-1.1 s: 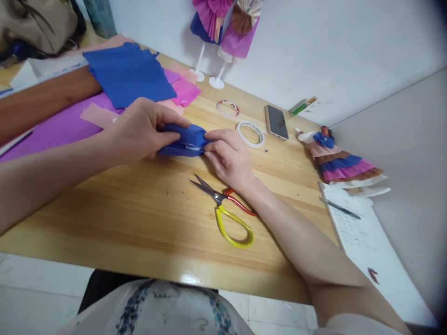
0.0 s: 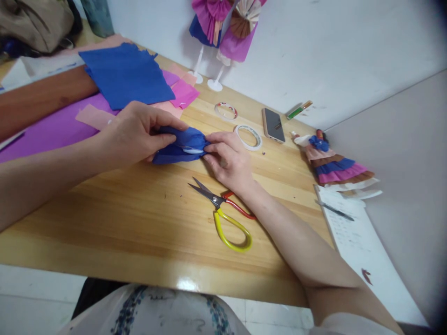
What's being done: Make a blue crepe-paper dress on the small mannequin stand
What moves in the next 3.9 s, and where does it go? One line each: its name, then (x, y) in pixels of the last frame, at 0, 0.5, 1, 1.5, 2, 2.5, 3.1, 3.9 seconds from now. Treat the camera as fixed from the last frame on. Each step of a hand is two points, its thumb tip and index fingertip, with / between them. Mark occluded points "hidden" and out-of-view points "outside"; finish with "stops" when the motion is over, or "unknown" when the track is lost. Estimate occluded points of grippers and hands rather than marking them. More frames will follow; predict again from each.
left hand: (175, 139)/(187, 133) (177, 139)/(186, 135) (176, 138)/(186, 137) (175, 138)/(184, 136) (173, 138)/(184, 137) (171, 137)/(184, 136) (172, 139)/(184, 137) (175, 153)/(187, 135)

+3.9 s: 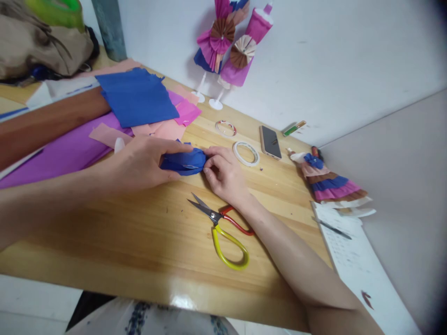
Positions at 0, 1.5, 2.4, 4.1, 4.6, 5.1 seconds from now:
small mannequin with blue paper skirt and brown bodice: (189, 162) (190, 159) (187, 156) stops
left hand: (179, 171)/(190, 153) (174, 163)/(185, 157) (170, 157)/(181, 151) (179, 146)/(176, 126) (185, 160)/(182, 120) (189, 158)/(191, 147)
right hand: (207, 167)/(205, 172) (206, 168)/(206, 171) (200, 164)/(207, 167) (207, 160)/(206, 156) (187, 166)/(191, 146) (188, 167)/(189, 147)

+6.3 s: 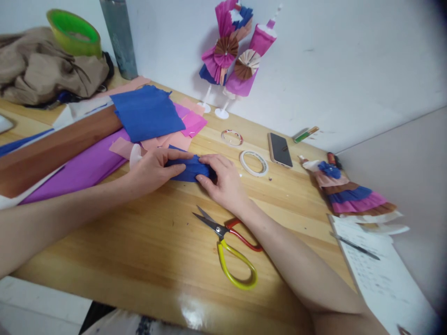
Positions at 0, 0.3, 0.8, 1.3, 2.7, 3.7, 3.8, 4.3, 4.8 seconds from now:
right hand: (196, 175)/(196, 163) (196, 175)/(196, 163) (202, 176)/(196, 164) (198, 177)/(196, 163) (201, 173)/(198, 178) (205, 174)/(199, 164) (212, 168)/(205, 164) (208, 175)/(207, 179) (203, 174)/(203, 179)

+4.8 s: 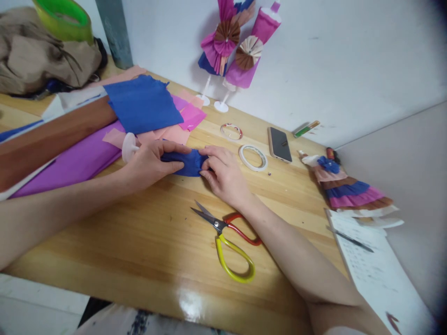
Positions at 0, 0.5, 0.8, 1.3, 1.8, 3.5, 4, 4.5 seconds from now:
small mannequin with blue paper skirt and brown bodice: (189, 163) (188, 161) (190, 160) (195, 162) (203, 155) (264, 107) (256, 111) (255, 113)
left hand: (187, 164)/(191, 153) (185, 163)/(189, 151) (186, 161)/(188, 152) (185, 159)/(186, 149) (185, 149)/(182, 135) unknown
right hand: (201, 169)/(201, 173) (199, 171)/(201, 175) (202, 175)/(201, 172) (215, 177)/(208, 151) (231, 164)/(230, 133) (289, 40)/outside (282, 47)/outside (269, 106)/(270, 92)

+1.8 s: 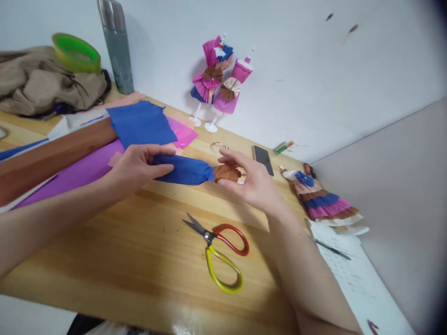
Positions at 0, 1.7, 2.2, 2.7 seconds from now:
small mannequin with blue paper skirt and brown bodice: (194, 171) (243, 134) (236, 137) (236, 138)
right hand: (218, 180)/(217, 153) (254, 91)/(280, 53) (249, 96)/(262, 59) (246, 134)/(247, 122)

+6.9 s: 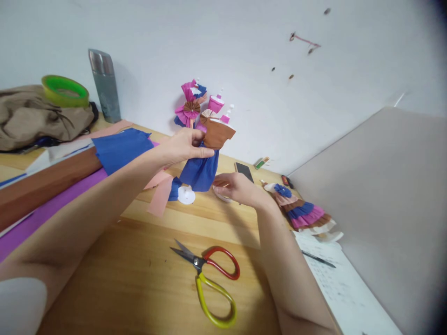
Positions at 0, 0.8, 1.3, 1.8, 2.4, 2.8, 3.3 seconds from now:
small mannequin with blue paper skirt and brown bodice: hidden (208, 169) (216, 167) stops
bright pink crepe-paper piece: hidden hidden (168, 158) (159, 139) (131, 117) (143, 141) (140, 138)
right hand: (215, 189)/(209, 186) (210, 159)/(215, 150) (223, 158)/(225, 152) (218, 161)/(222, 152) (215, 169)/(217, 159) (230, 182)/(231, 189) unknown

